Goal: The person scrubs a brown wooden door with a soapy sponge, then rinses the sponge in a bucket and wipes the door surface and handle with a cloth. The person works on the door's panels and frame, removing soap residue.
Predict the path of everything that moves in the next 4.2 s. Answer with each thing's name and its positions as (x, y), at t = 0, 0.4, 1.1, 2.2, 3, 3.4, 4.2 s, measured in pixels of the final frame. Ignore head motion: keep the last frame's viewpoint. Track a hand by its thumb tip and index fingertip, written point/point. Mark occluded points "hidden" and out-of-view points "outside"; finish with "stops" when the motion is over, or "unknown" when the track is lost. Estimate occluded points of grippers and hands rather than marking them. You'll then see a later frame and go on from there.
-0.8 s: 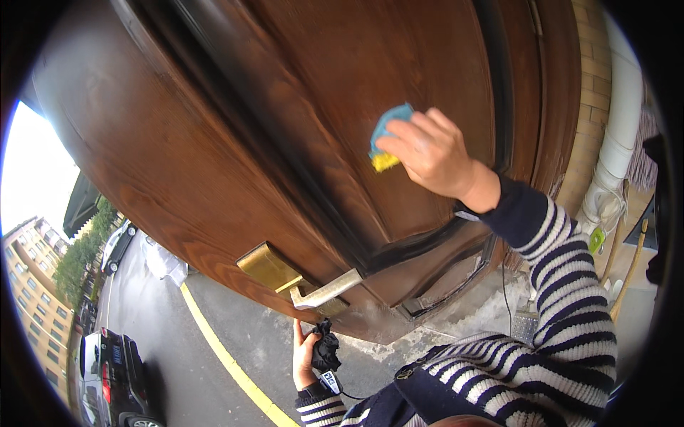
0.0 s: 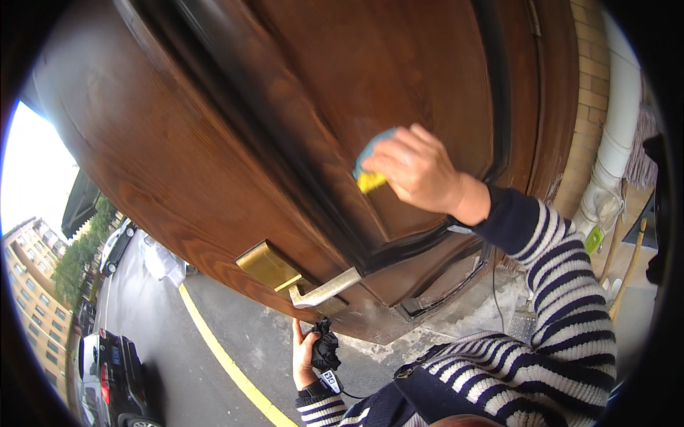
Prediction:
blue and yellow sponge: (373, 162) (372, 158) (473, 81) (466, 64) (478, 73) (467, 75) (470, 71)
left hand: (316, 335)/(298, 314) (315, 335)/(295, 316) (308, 333)/(311, 328) (308, 330)/(308, 326) (306, 330)/(299, 323) stops
right hand: (374, 154)/(363, 151) (375, 148)/(365, 142) (476, 95)/(480, 85) (474, 85)/(474, 72) (481, 82)/(475, 58) (467, 88)/(467, 70) (471, 73)/(476, 67)

